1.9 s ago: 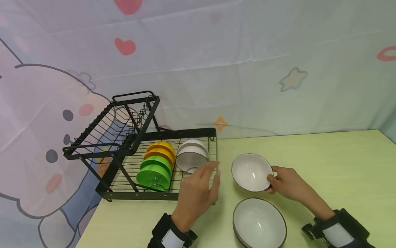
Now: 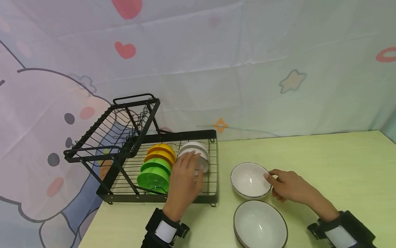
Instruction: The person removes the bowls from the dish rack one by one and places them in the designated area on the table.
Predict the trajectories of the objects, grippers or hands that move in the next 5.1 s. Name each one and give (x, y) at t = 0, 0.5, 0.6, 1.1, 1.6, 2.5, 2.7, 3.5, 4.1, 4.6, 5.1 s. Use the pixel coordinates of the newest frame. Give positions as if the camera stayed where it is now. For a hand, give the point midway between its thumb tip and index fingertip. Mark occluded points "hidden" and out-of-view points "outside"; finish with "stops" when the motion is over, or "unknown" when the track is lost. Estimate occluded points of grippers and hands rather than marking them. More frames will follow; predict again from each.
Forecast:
white ceramic bowl with dark rim: (195, 161) (195, 161) (195, 161) (195, 161) (198, 162) (198, 163) (198, 163) (198, 163) (199, 159) (202, 158) (209, 160)
left hand: (205, 158) (202, 156) (201, 157) (200, 157) (200, 152) (198, 152) (198, 152) (197, 156) (199, 156) (200, 153) (204, 154)
right hand: (264, 173) (266, 168) (266, 168) (279, 177) (286, 184) (288, 186) (287, 187) (286, 188) stops

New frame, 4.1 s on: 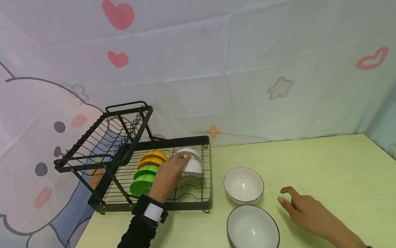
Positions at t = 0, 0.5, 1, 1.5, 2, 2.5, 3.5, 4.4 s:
white ceramic bowl with dark rim: (191, 165) (194, 163) (201, 165) (206, 167) (210, 169) (224, 177) (241, 180) (247, 175)
left hand: (193, 161) (193, 159) (197, 159) (199, 160) (204, 162) (215, 165) (231, 167) (219, 163)
right hand: (277, 191) (277, 191) (275, 190) (273, 187) (266, 180) (251, 176) (255, 178) (262, 171)

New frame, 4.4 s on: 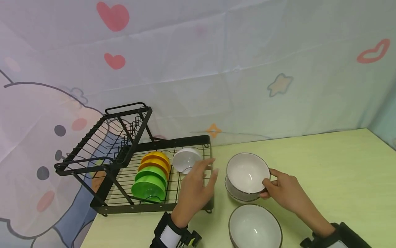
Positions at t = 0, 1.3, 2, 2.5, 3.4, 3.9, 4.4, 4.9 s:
left hand: (220, 162) (212, 159) (209, 159) (203, 157) (192, 151) (193, 149) (195, 151) (196, 151)
right hand: (264, 169) (262, 175) (261, 167) (265, 166) (270, 170) (272, 171) stops

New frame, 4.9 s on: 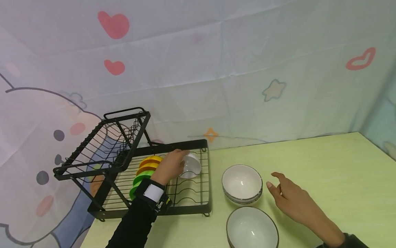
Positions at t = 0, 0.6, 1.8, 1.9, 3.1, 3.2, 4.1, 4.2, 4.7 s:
plain white bowl: (189, 165) (189, 166) (189, 164) (189, 164) (192, 157) (195, 158) (208, 163) (210, 164) (217, 167)
left hand: (194, 155) (194, 153) (192, 154) (193, 154) (193, 149) (194, 149) (205, 155) (207, 156) (211, 159)
right hand: (268, 175) (268, 175) (268, 175) (268, 176) (268, 175) (268, 175) (267, 175) (267, 175) (258, 176)

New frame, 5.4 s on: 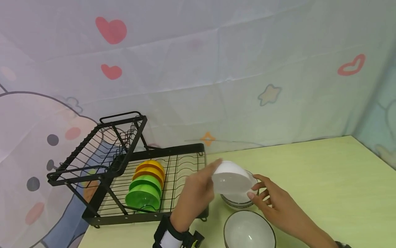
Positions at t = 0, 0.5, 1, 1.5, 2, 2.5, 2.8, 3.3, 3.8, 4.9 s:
plain white bowl: (233, 179) (246, 185) (254, 180) (266, 175) (277, 171) (280, 176) (280, 181) (279, 187) (278, 187) (272, 187)
left hand: (219, 166) (232, 172) (235, 172) (232, 171) stops
right hand: (251, 181) (256, 179) (267, 174) (278, 168) (290, 165) (294, 170) (293, 176) (291, 181) (292, 174) (272, 175)

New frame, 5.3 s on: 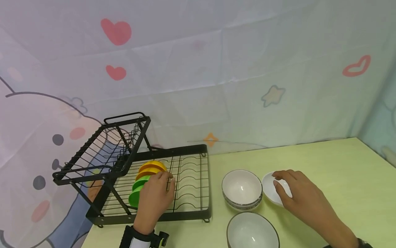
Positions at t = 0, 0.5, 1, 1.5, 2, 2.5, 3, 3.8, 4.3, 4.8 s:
green plastic bowl: (135, 198) (135, 198) (135, 198) (157, 198) (156, 199) (155, 200) (154, 193) (166, 187) (184, 187) (212, 190)
left hand: (182, 175) (171, 181) (166, 184) (164, 187) (161, 186) (159, 185) (157, 184) (166, 180) (177, 178) (194, 179)
right hand: (274, 177) (271, 178) (271, 178) (269, 180) (270, 182) (272, 183) (271, 184) (270, 185) (269, 185) (260, 187)

